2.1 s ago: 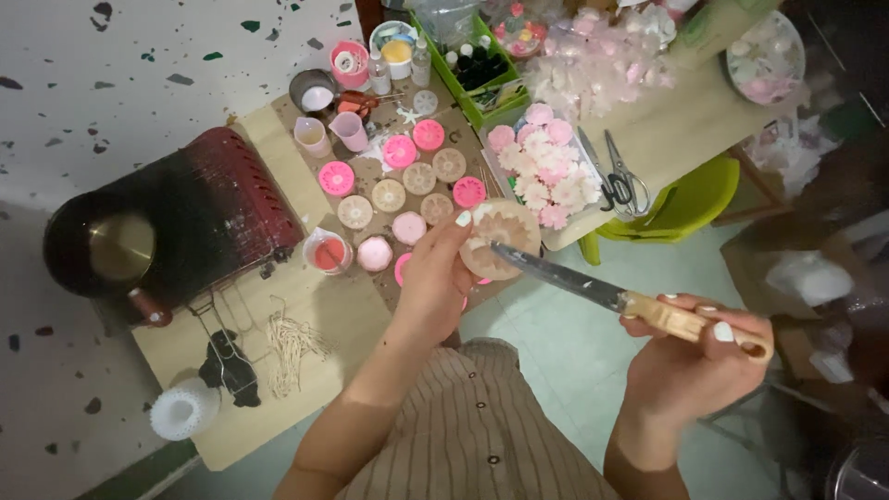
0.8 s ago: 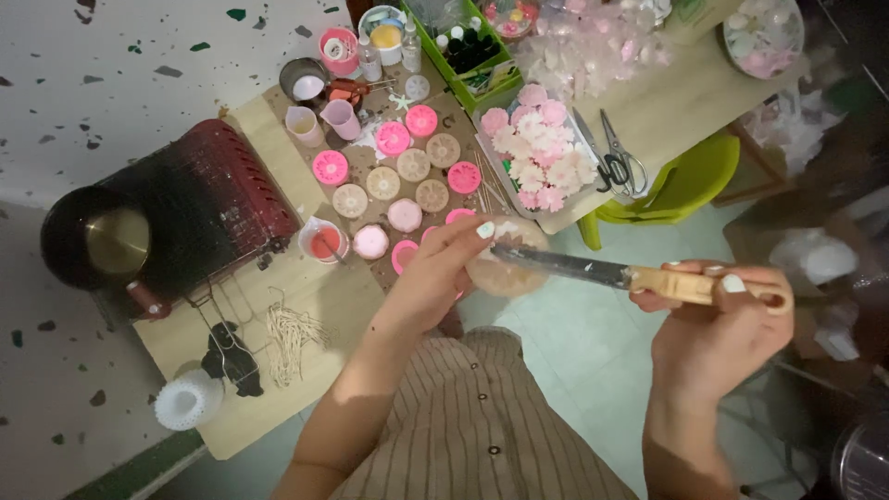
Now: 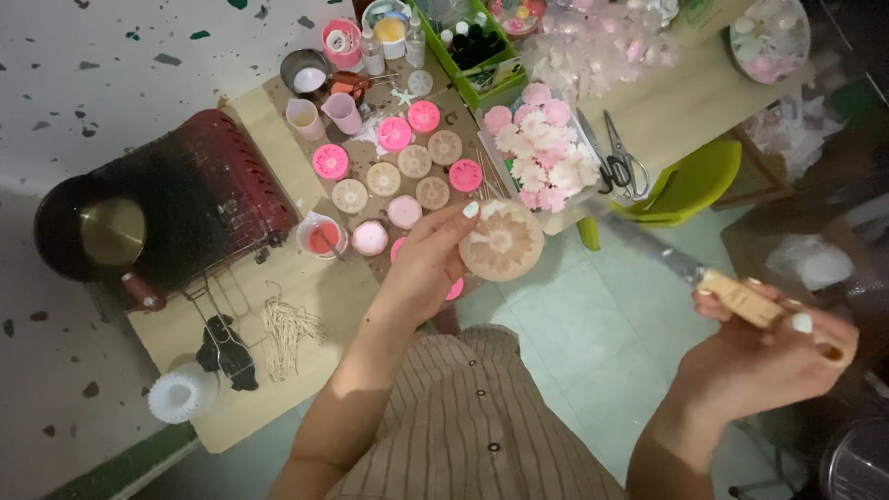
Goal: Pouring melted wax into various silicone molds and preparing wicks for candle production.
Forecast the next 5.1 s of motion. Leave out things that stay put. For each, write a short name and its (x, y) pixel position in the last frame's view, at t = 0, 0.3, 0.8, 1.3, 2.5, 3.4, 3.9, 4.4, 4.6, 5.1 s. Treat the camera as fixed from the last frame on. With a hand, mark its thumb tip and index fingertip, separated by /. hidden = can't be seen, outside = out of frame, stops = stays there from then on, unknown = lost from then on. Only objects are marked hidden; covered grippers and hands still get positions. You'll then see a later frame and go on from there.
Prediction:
wooden-handled knife: (706, 279) (678, 333) (621, 322) (630, 302) (654, 262) (660, 284) (658, 265) (631, 284) (577, 259) (507, 210)
round beige silicone flower mold: (501, 240) (517, 229) (538, 242) (528, 256) (526, 294) (521, 260) (518, 260) (477, 215) (454, 200) (414, 192)
left hand: (466, 210)/(491, 216) (494, 204)/(511, 207) (519, 213)/(524, 221) (526, 230)/(524, 234) (536, 263)/(531, 272) (513, 225)/(517, 243) (510, 228)/(512, 244) (446, 191)/(463, 189) (417, 184)/(445, 176) (362, 182)/(384, 157)
right hand: (793, 310)/(781, 301) (744, 378)/(749, 376) (683, 388)/(705, 374) (688, 329)/(699, 327) (733, 222)/(728, 224) (759, 284)/(746, 288) (743, 251)/(740, 249) (648, 273)/(648, 278) (587, 256)/(587, 252) (514, 246)/(508, 226)

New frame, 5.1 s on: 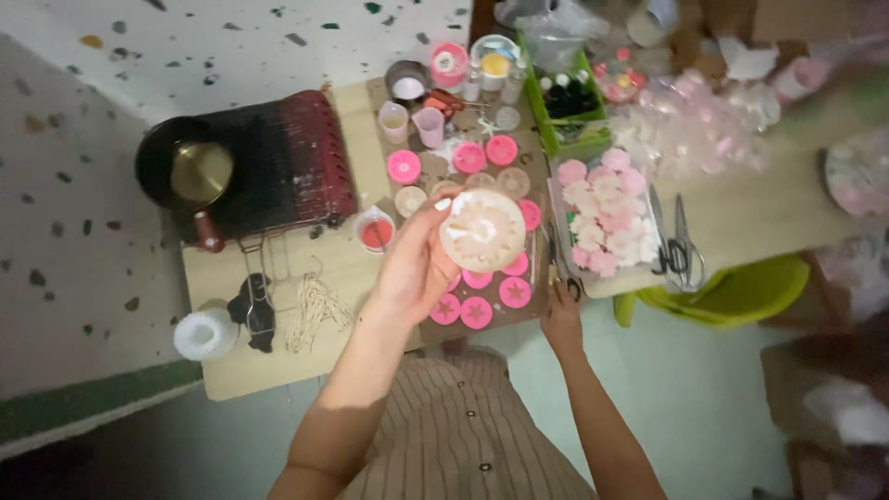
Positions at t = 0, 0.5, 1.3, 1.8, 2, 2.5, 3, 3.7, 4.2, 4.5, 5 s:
wooden-handled knife: (553, 267) (537, 255) stops
round beige silicone flower mold: (482, 231) (496, 223) (273, 263) (280, 220) (293, 224) (430, 152) (459, 172) (432, 158) stops
small metal spoon: (382, 244) (382, 244) (382, 244) (382, 244) (382, 244) (382, 244) (382, 244) (382, 244) (382, 244) (382, 244) (369, 233)
left hand: (439, 208)/(465, 192) (453, 206)/(490, 194) (228, 238)/(266, 197) (255, 264)/(275, 268) (213, 265)/(224, 271) (253, 261)/(273, 261) (349, 305)/(342, 297) (366, 323)/(360, 317) (367, 308)/(347, 297) (373, 271)/(335, 246) (368, 258)/(340, 224)
right hand: (549, 303)/(549, 282) (527, 250)/(520, 229) (299, 288)/(282, 269) (320, 221)/(304, 210) (335, 226)/(318, 211) (472, 189)/(454, 177) (470, 178)/(467, 176) (442, 168)/(445, 168) (421, 187)/(417, 181) (369, 255)/(352, 244) (354, 227)/(348, 220)

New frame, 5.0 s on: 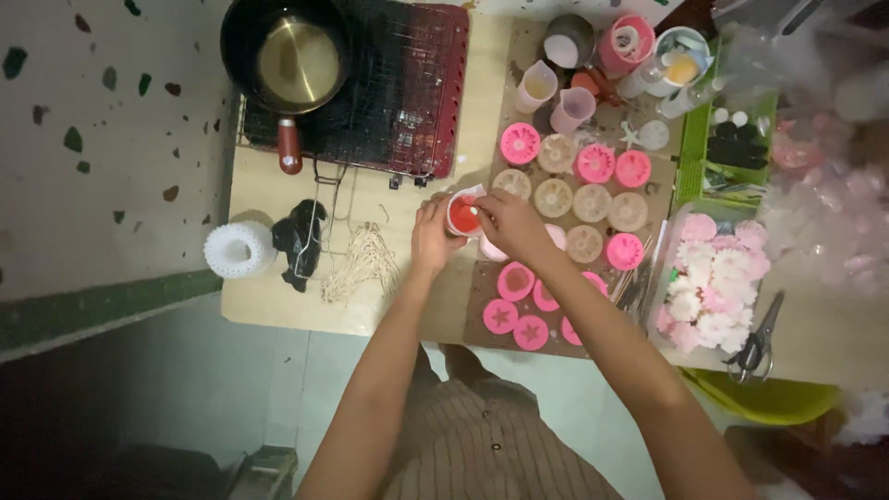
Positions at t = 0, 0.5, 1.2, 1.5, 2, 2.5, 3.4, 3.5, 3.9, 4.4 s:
plastic beaker of red wax: (465, 214) (467, 215) (469, 211) (467, 209) (470, 206) (481, 202) stops
small metal spoon: (474, 212) (476, 220) (480, 259) (481, 257) (479, 247) (485, 225) stops
translucent pale pink pouring cup: (535, 87) (535, 87) (535, 87) (535, 87) (535, 87) (535, 87) (539, 82) (540, 83) (596, 144) (624, 251)
left hand: (465, 242)/(451, 195) (465, 241)/(454, 198) (465, 237)/(449, 194) (466, 237)/(454, 197) (471, 235)/(452, 191) (455, 245)/(430, 191) (455, 244)/(434, 192) (456, 244)/(434, 192) (453, 242)/(432, 193) (447, 238)/(429, 193)
right hand: (478, 215)/(474, 203) (476, 226)/(478, 216) (490, 311)/(483, 283) (491, 311)/(487, 294) (489, 283)/(489, 264) (537, 133)/(542, 130) (548, 90)/(554, 89) (550, 90)/(558, 88) (616, 156)/(624, 152) (651, 264)/(658, 261)

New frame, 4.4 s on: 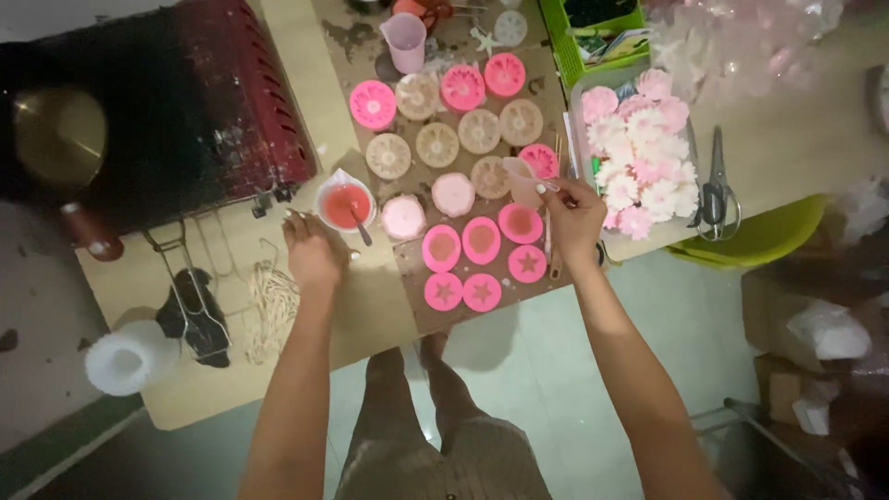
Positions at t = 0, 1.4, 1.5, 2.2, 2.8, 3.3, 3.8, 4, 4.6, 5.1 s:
translucent pale pink pouring cup: (525, 182) (524, 187) (525, 188) (526, 190) (532, 192) (533, 192) (531, 189) (530, 190) (557, 181) (576, 182)
right hand: (543, 189)/(549, 183) (544, 193)/(545, 183) (543, 193)/(545, 183) (543, 194)/(545, 186) (551, 197)/(552, 186) (552, 198)/(553, 187) (550, 196)/(551, 186) (549, 196)/(552, 186) (577, 187)/(584, 179) (595, 185)/(599, 176)

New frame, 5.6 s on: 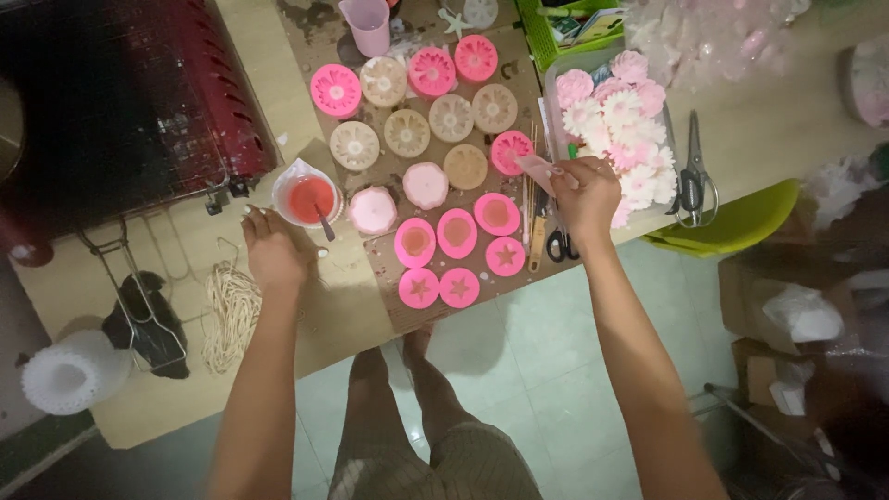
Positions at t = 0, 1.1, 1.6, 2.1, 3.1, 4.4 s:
translucent pale pink pouring cup: (540, 172) (547, 174) (547, 173) (553, 175) (606, 162) (538, 170)
right hand: (558, 174)/(561, 164) (564, 174)/(567, 163) (563, 175)/(565, 164) (570, 175)/(572, 164) (626, 177)/(640, 172) (564, 184)/(576, 177)

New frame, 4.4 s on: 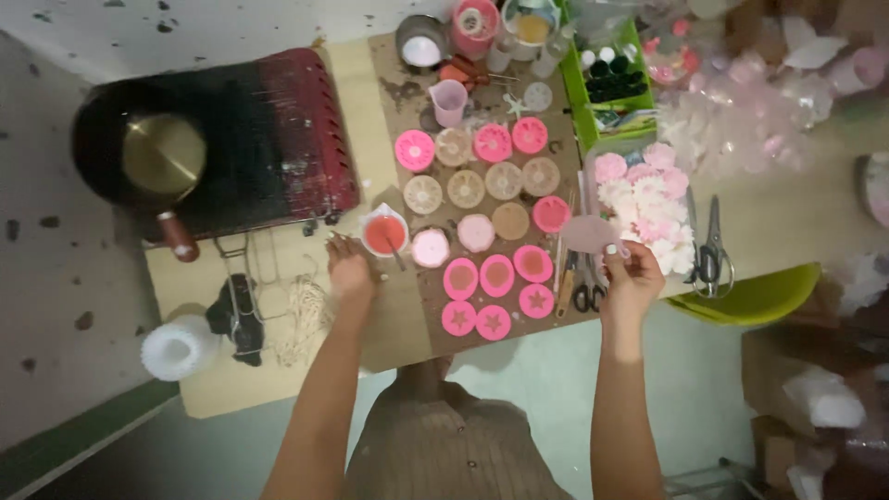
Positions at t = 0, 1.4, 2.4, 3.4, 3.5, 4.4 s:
translucent pale pink pouring cup: (589, 235) (416, 98) stops
right hand: (611, 250)/(622, 245) (416, 110)/(428, 104) (479, 287)/(481, 276) (504, 286)/(507, 277) (514, 283)/(516, 273) (396, 276)/(394, 257)

